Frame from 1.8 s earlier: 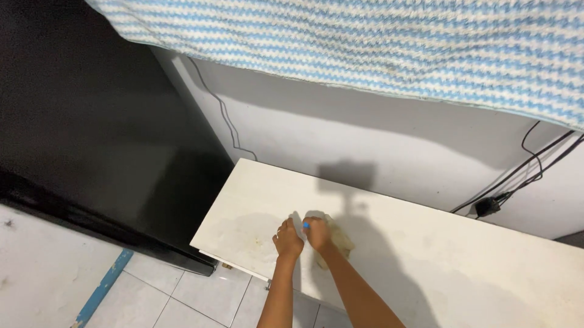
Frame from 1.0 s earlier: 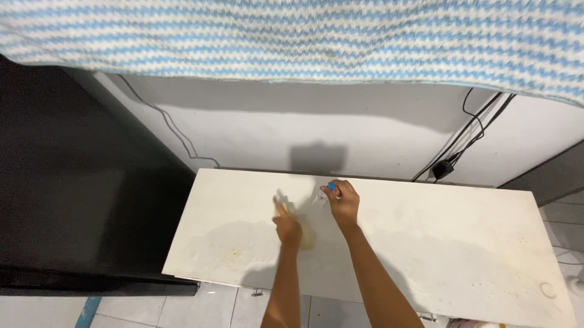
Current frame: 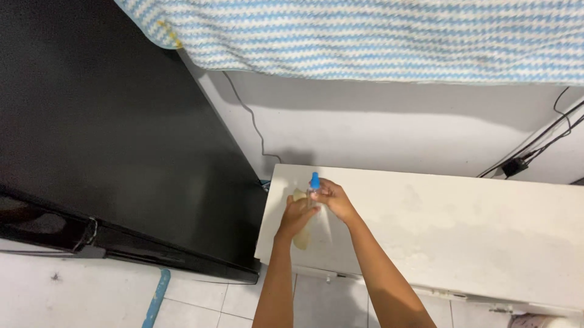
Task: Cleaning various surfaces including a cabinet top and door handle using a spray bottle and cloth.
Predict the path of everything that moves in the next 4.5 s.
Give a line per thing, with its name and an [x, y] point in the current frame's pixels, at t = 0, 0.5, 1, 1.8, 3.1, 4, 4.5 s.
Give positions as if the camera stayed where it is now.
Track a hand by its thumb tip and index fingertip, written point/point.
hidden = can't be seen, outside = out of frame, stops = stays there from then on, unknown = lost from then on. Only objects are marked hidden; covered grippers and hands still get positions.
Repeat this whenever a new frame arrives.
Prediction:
small clear spray bottle with blue nozzle: [315, 192] [315, 186] [306, 192] [318, 203] [471, 241] outside outside
pale yellow cleaning cloth: [301, 226] [281, 207] [276, 202] [282, 207] [420, 231] outside outside
left hand: [319, 211]/[313, 205] [276, 198]/[276, 178] [273, 194]/[266, 174] [280, 197]/[274, 177] [404, 213]/[402, 187] [553, 253]/[555, 228] [553, 261]/[552, 234]
right hand: [311, 194]/[310, 181] [300, 182]/[310, 185] [309, 176]/[303, 198] [325, 187]/[315, 208] [482, 222]/[462, 246] outside outside

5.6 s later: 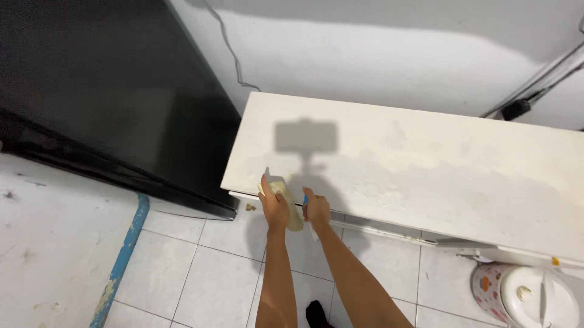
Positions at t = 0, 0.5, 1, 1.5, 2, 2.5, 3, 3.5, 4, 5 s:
small clear spray bottle with blue nozzle: [306, 205] [271, 191] [307, 179] [432, 184] [581, 213] outside [502, 172] [348, 143] [281, 137] [243, 114]
pale yellow cleaning cloth: [287, 204] [259, 190] [288, 183] [401, 180] [516, 199] [564, 197] [484, 200] [389, 163] [330, 144] [290, 118]
left hand: [277, 193]/[263, 173] [252, 187]/[236, 167] [280, 177]/[268, 155] [394, 166]/[394, 138] [512, 182]/[528, 153] outside [513, 165]/[507, 162] [356, 143]/[353, 143] [295, 144]/[280, 140] [250, 119]/[254, 106]
right hand: [304, 187]/[303, 208] [270, 175]/[272, 195] [308, 159]/[305, 185] [444, 161]/[428, 183] outside/[571, 216] outside/[578, 173] [518, 164]/[491, 159] [404, 148]/[395, 145] [336, 132]/[338, 130] [286, 121]/[287, 108]

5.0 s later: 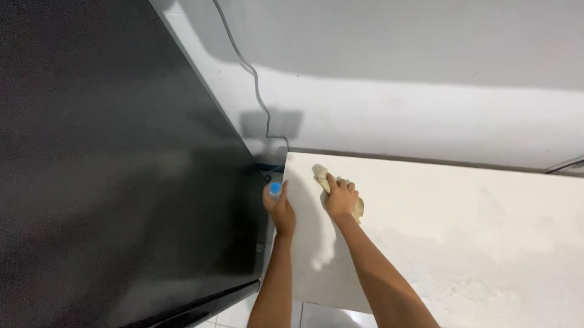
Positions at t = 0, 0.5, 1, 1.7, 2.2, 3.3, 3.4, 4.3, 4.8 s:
small clear spray bottle with blue nozzle: [275, 191] [276, 204] [276, 207] [273, 209] [274, 209] [277, 195] [283, 183] [266, 212] [260, 223]
pale yellow cleaning cloth: [334, 189] [321, 170] [320, 203] [312, 191] [335, 175] [358, 183] [359, 169] [347, 191] [371, 186]
left hand: [284, 196]/[287, 179] [287, 204]/[283, 187] [290, 206]/[281, 190] [289, 208]/[279, 191] [294, 208]/[280, 191] [296, 193]/[283, 179] [302, 185]/[291, 168] [288, 209]/[270, 194] [279, 223]/[266, 207]
right hand: [329, 193]/[328, 174] [327, 174]/[322, 160] [305, 211]/[296, 195] [294, 203]/[284, 189] [319, 163]/[322, 158] [358, 185]/[364, 170] [360, 175]/[364, 161] [342, 199]/[348, 183] [368, 195]/[372, 181]

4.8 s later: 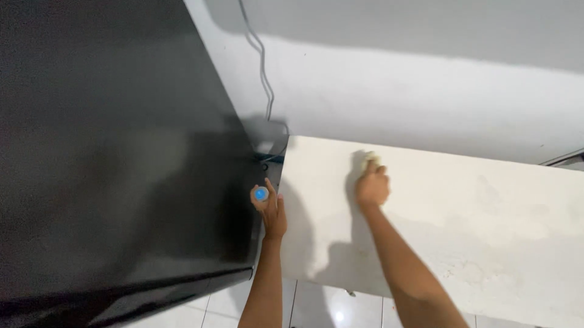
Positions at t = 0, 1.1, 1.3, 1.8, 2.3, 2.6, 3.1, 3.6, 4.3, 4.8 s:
small clear spray bottle with blue nozzle: [261, 194] [258, 226] [255, 230] [248, 238] [277, 195] [279, 193] [275, 191] [272, 187] [271, 185] [268, 184]
pale yellow cleaning cloth: [370, 167] [298, 254] [294, 247] [290, 270] [361, 216] [327, 188] [347, 200] [309, 182] [370, 174] [311, 195]
left hand: [280, 194]/[267, 179] [277, 231]/[267, 212] [274, 234]/[263, 215] [266, 242]/[257, 223] [297, 199]/[287, 181] [297, 198]/[287, 179] [295, 194]/[285, 177] [294, 191]/[281, 174] stops
right hand: [367, 175]/[371, 162] [284, 252]/[293, 235] [290, 250]/[295, 237] [283, 278]/[279, 263] [347, 207]/[360, 206] [314, 188]/[320, 177] [346, 210]/[354, 196] [302, 183]/[304, 173] [358, 167]/[366, 160] [294, 197]/[297, 187]

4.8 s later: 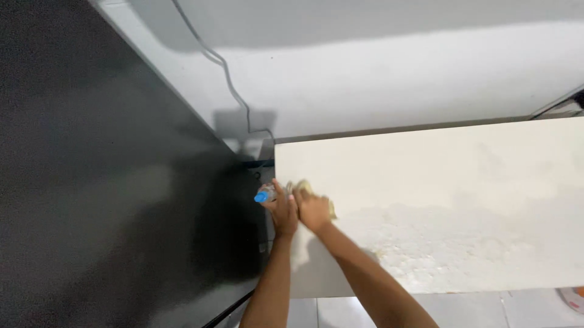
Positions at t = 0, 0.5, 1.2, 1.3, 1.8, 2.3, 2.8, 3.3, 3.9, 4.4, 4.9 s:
small clear spray bottle with blue nozzle: [266, 194] [268, 196] [259, 198] [258, 199] [261, 245] [272, 257] [279, 255] [294, 250] [366, 234] [393, 229] [391, 228]
pale yellow cleaning cloth: [313, 195] [372, 167] [316, 223] [324, 241] [334, 216] [339, 263] [334, 242] [375, 256] [406, 254] [442, 221] [473, 238]
left hand: [291, 196]/[274, 179] [291, 198]/[274, 181] [287, 196]/[265, 182] [288, 198]/[265, 183] [289, 238]/[263, 224] [299, 250]/[277, 236] [304, 252]/[284, 234] [322, 248]/[301, 233] [395, 234]/[375, 214] [421, 233]/[399, 213] [420, 232]/[399, 211]
right hand: [296, 201]/[296, 190] [362, 168]/[371, 158] [298, 231]/[296, 215] [309, 252]/[306, 235] [326, 216]/[330, 200] [335, 268]/[335, 256] [320, 243]/[323, 228] [366, 260]/[362, 252] [393, 262]/[392, 253] [424, 220]/[432, 207] [466, 244]/[459, 231]

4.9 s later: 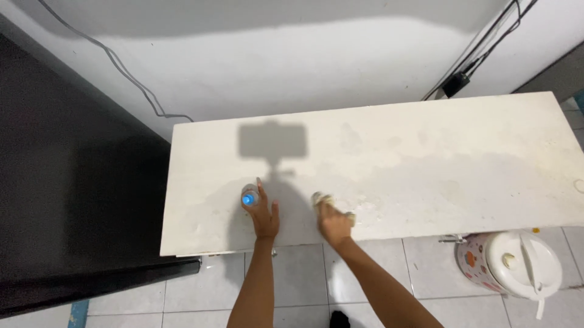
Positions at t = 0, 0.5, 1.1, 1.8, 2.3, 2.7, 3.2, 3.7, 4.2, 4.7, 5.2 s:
small clear spray bottle with blue nozzle: [249, 196] [246, 199] [246, 200] [229, 170] [226, 169] [228, 169] [223, 150] [234, 148] [238, 146] [233, 146] [232, 147]
pale yellow cleaning cloth: [329, 206] [304, 201] [294, 200] [292, 171] [293, 175] [273, 142] [305, 163] [276, 139] [312, 138] [265, 141] [288, 135]
left hand: [275, 199]/[257, 182] [274, 200]/[255, 184] [271, 199]/[254, 184] [253, 175]/[240, 158] [249, 174]/[237, 158] [250, 173]/[239, 158] [247, 155]/[232, 138] [255, 156]/[244, 138] [258, 154]/[245, 135] [255, 153]/[241, 135] [254, 154]/[240, 136]
right hand: [325, 211]/[318, 200] [288, 203]/[284, 187] [295, 180]/[304, 171] [293, 171]/[294, 157] [303, 182]/[297, 171] [272, 142]/[271, 128] [302, 165]/[306, 155] [270, 139]/[266, 121] [309, 143]/[313, 130] [263, 156]/[253, 140] [287, 140]/[290, 123]

